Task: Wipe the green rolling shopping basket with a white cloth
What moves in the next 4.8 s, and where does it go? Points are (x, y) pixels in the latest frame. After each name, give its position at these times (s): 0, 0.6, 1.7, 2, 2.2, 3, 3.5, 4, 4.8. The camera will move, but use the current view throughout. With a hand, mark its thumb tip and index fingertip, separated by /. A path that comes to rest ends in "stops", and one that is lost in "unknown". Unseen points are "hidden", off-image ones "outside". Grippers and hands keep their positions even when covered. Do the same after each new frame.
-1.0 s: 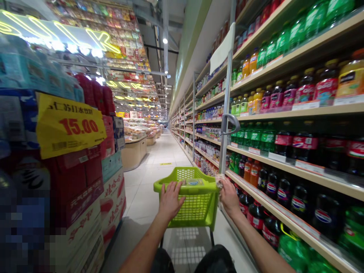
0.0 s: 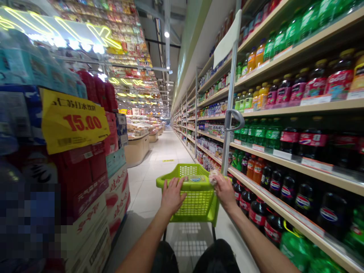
white cloth: (214, 177) (220, 177) (219, 177) (195, 179) (216, 177) (214, 177) (206, 177) (199, 176) (202, 175)
right hand: (217, 183)/(212, 177) (220, 184)/(216, 177) (217, 184)/(213, 176) (201, 185)/(196, 180) (215, 184)/(211, 177) (217, 184)/(212, 177) (211, 185)/(206, 179) (206, 186)/(199, 180) (205, 185)/(198, 180)

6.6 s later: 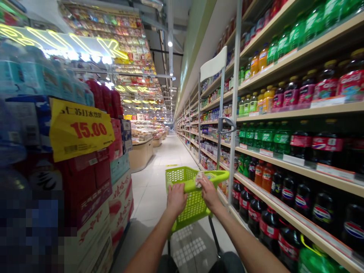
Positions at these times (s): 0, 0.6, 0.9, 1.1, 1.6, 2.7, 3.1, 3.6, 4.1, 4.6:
green rolling shopping basket: (192, 197) (184, 198) (184, 200) (183, 202) (184, 203) (187, 200) (187, 200) (186, 202) stops
white cloth: (199, 179) (205, 183) (217, 186) (222, 183) (210, 186) (212, 207) (213, 215) (214, 208) (216, 210) (214, 214)
left hand: (186, 193)/(185, 185) (196, 206)/(192, 188) (198, 208)/(195, 190) (201, 212)/(196, 191) (200, 216)/(195, 193) (220, 215)/(220, 215) (213, 205)/(223, 211) (194, 213)/(192, 194) (194, 217)/(192, 195) (193, 218)/(191, 196)
right hand: (203, 189)/(195, 181) (210, 191)/(203, 187) (223, 193)/(216, 189) (222, 191)/(217, 186) (215, 197)/(207, 189) (221, 213)/(216, 202) (214, 227)/(209, 210) (223, 217)/(212, 211) (226, 218)/(214, 211) (223, 222)/(212, 217)

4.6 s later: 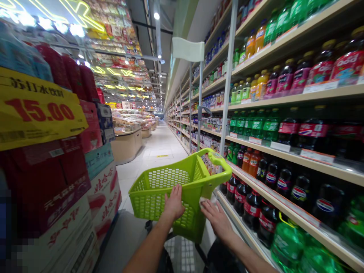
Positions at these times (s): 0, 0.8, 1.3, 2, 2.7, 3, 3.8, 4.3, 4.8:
green rolling shopping basket: (176, 194) (176, 194) (176, 194) (179, 194) (183, 193) (183, 192) (185, 190) stops
white cloth: (203, 202) (204, 195) (203, 190) (209, 174) (190, 183) (176, 190) (142, 207) (163, 209) (177, 198)
right hand: (212, 209)/(201, 205) (214, 204)/(203, 198) (214, 199)/(203, 192) (212, 184)/(204, 175) (198, 193)/(189, 185) (184, 197)/(174, 191) (144, 220)/(140, 216) (163, 215)/(159, 211) (182, 208)/(175, 203)

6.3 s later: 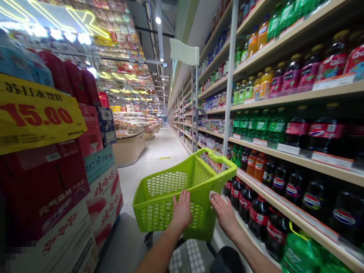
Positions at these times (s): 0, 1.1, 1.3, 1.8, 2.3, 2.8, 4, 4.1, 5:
green rolling shopping basket: (182, 196) (181, 197) (180, 197) (181, 198) (181, 198) (183, 197) (188, 190) (188, 188) (187, 187)
white cloth: (213, 196) (208, 177) (210, 176) (204, 182) (201, 181) (205, 179) (186, 191) (183, 194) (180, 206)
left hand: (188, 212)/(188, 191) (184, 214)/(184, 193) (183, 215)/(184, 193) (183, 215)/(182, 193) (180, 215)/(177, 194) (174, 217)/(172, 195) (173, 226)/(172, 201) (171, 226)/(171, 202) (167, 229)/(169, 207)
right hand: (221, 204)/(210, 195) (217, 186)/(207, 178) (220, 183)/(212, 176) (214, 189)/(204, 181) (209, 190)/(199, 182) (211, 189)/(202, 180) (191, 203)/(182, 197) (190, 204)/(180, 197) (186, 217)/(176, 210)

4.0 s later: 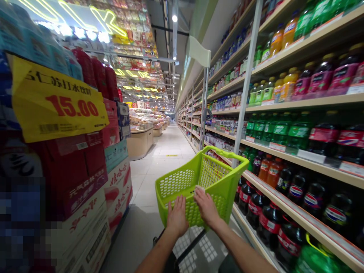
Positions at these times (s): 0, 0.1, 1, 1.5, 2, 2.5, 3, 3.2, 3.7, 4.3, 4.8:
green rolling shopping basket: (199, 188) (200, 187) (199, 185) (199, 184) (201, 184) (206, 186) stops
white cloth: (198, 190) (195, 191) (192, 203) (198, 201) (202, 206) (210, 201) (204, 202) (216, 204) (209, 203) (223, 201) (203, 221)
left hand: (185, 221)/(184, 198) (184, 221)/(183, 198) (180, 224)/(181, 203) (184, 227)/(186, 202) (186, 220)/(186, 200) (191, 219)/(192, 202) (194, 222)/(196, 204) (191, 223)/(194, 203) (190, 223)/(191, 200) stops
right hand: (203, 201)/(194, 194) (202, 202)/(192, 195) (198, 214)/(188, 207) (200, 218)/(190, 208) (206, 221)/(197, 212) (211, 215)/(203, 205) (209, 215)/(201, 204) (219, 210)/(213, 199) (216, 209)/(210, 197) (222, 210)/(217, 198) (211, 231)/(201, 222)

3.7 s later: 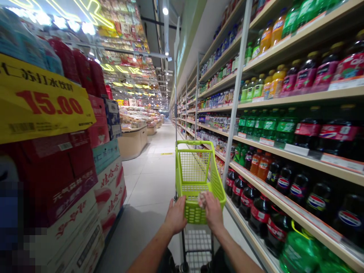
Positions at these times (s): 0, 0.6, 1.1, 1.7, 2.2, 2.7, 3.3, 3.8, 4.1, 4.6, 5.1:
white cloth: (202, 199) (216, 196) (197, 216) (216, 205) (223, 203) (227, 209) (206, 199) (197, 201) (216, 197) (216, 198) (209, 200)
left hand: (183, 220)/(184, 197) (184, 221)/(185, 197) (182, 221)/(184, 197) (200, 223)/(204, 201) (213, 226)/(217, 207) (213, 228)/(217, 208) (191, 218)/(194, 200) (190, 224)/(192, 202) (187, 222)/(188, 201) stops
right hand: (209, 204)/(203, 193) (215, 205)/(210, 194) (204, 225)/(194, 218) (222, 222)/(213, 210) (229, 219)/(221, 208) (232, 221)/(224, 210) (213, 214)/(204, 203) (205, 214)/(196, 204) (219, 208)/(211, 198) (219, 211)/(211, 200) (213, 210)/(206, 199)

